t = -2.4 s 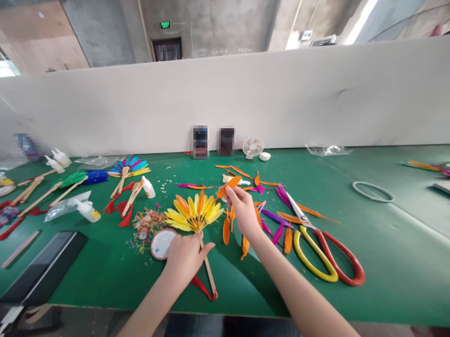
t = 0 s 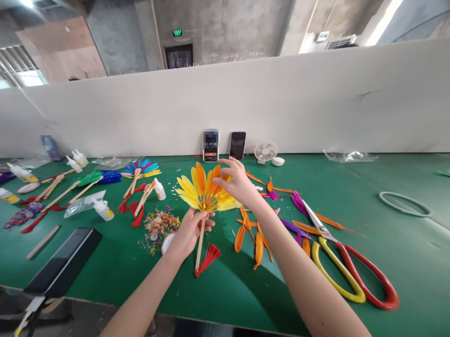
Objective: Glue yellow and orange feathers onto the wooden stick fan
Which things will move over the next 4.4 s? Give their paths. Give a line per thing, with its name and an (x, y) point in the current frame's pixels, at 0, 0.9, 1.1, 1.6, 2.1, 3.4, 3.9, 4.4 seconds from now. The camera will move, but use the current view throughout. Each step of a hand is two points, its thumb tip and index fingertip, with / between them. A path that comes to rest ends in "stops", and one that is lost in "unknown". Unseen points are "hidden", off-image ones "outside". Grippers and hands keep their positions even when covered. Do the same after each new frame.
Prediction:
left hand: (209, 211)/(204, 210) (214, 209)/(204, 216) (214, 210)/(204, 218) (214, 210)/(204, 221) (214, 209)/(202, 222) stops

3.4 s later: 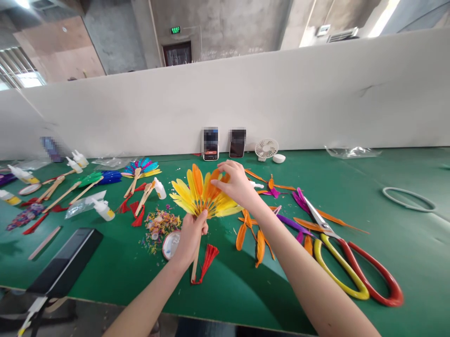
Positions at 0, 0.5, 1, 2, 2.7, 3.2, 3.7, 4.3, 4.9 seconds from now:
left hand: (213, 207)/(200, 221) (210, 210)/(199, 220) (209, 211)/(200, 222) (210, 205)/(199, 224) (198, 204)/(199, 226) stops
right hand: (212, 181)/(213, 176) (212, 181)/(215, 180) (211, 182)/(214, 181) (223, 165)/(222, 160) (207, 182)/(213, 186) (208, 183)/(212, 188) (206, 185)/(211, 186) (209, 181)/(213, 181) (211, 179)/(213, 172)

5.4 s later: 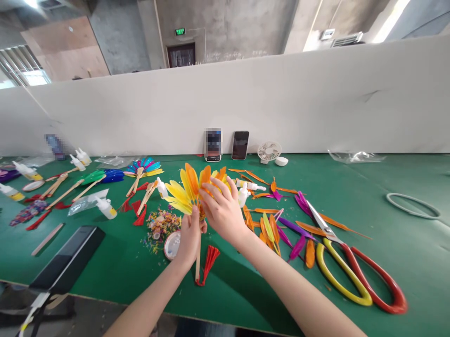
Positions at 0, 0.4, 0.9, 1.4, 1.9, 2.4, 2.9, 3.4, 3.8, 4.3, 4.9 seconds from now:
yellow feather fan with wooden handle and red tassel: (198, 212) (199, 212) (202, 214) (202, 214) (201, 214) (201, 214) (196, 211) (196, 210) (196, 210) (196, 210) (190, 202)
orange feather: (205, 180) (206, 182) (212, 184) (212, 185) (211, 183) (210, 183) (200, 182) (202, 180) (202, 180) (202, 181) (186, 172)
left hand: (199, 203)/(197, 220) (200, 203)/(196, 222) (204, 207)/(202, 227) (209, 209)/(203, 232) (208, 209)/(204, 232) (211, 210)/(204, 233) (205, 204)/(197, 220) (208, 208)/(200, 220) (207, 209)/(202, 213) (208, 211)/(203, 213) (192, 203)/(193, 208)
right hand: (204, 198)/(197, 193) (214, 184)/(210, 175) (211, 178)/(213, 181) (213, 176)/(213, 177) (213, 176)/(211, 169) (213, 173)/(213, 170) (247, 172)/(240, 168) (210, 208)/(203, 200) (201, 220)/(197, 202) (201, 221)/(198, 203) (206, 223)/(208, 221)

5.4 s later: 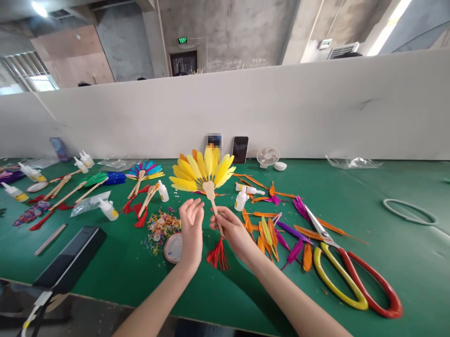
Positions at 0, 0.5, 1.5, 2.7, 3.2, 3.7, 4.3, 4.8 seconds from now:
yellow feather fan with wooden handle and red tassel: (209, 188) (212, 190) (215, 187) (210, 223) (208, 228) stops
orange feather: (242, 240) (242, 240) (242, 240) (242, 240) (242, 240) (242, 240) (246, 221) (253, 222)
left hand: (201, 206)/(194, 199) (212, 192)/(209, 190) (218, 200)/(218, 199) (217, 235)/(215, 235) (214, 243)/(215, 237) (269, 265)/(257, 255) (249, 234)/(240, 243) (257, 239)/(251, 245)
right hand: (215, 214)/(212, 212) (214, 215)/(211, 211) (216, 213)/(214, 208) (264, 211)/(258, 208) (272, 208)/(266, 207) (274, 210)/(268, 210) (260, 227)/(272, 228) (268, 221)/(267, 220)

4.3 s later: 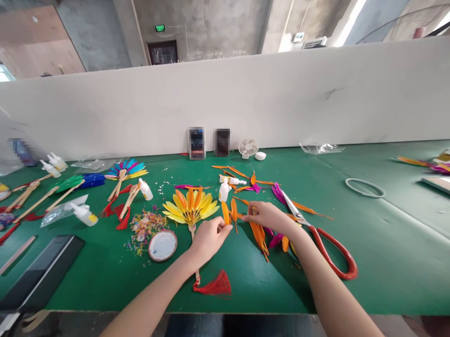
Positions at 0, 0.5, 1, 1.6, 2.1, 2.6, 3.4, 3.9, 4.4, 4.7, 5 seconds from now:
orange feather: (226, 213) (232, 214) (228, 212) (206, 201) (209, 199) (216, 206) (194, 203) (184, 202) stops
left hand: (230, 225)/(222, 235) (238, 229)/(232, 236) (241, 224)/(232, 231) (220, 207)/(217, 215) (222, 210)/(218, 217) (226, 212)/(218, 221) (201, 200)/(198, 212) (202, 199)/(199, 209) unknown
right hand: (241, 217)/(252, 217) (247, 211)/(247, 210) (233, 199)/(233, 203) (224, 221)/(229, 224) (221, 222)/(227, 228) (227, 207)/(236, 218) (174, 217)/(175, 225) (153, 223)/(150, 232) (180, 199)/(180, 208) (202, 197)/(207, 208) (199, 201)/(209, 211)

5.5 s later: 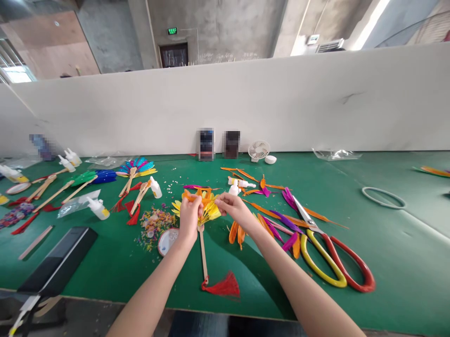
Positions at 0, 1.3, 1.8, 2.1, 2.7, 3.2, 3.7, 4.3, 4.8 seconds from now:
orange feather: (192, 198) (214, 213) (217, 216) (218, 218) (221, 222) stops
small white glue bottle: (233, 190) (233, 190) (233, 190) (233, 190) (233, 193) (234, 183) (236, 197) (233, 200) (232, 200)
left hand: (204, 194)/(197, 199) (221, 208)/(220, 214) (215, 208)/(216, 215) (215, 210)/(217, 212) (216, 218)/(220, 224) (217, 221)/(219, 227) (219, 200)/(217, 205) (242, 204)/(240, 194) (238, 200)/(237, 195)
right hand: (213, 199)/(219, 205) (227, 193)/(229, 200) (162, 217)/(159, 221) (165, 208)/(163, 207) (236, 200)/(239, 191) (239, 187)/(237, 185) (233, 191)/(233, 194) (230, 202)/(231, 201) (231, 200)/(234, 205)

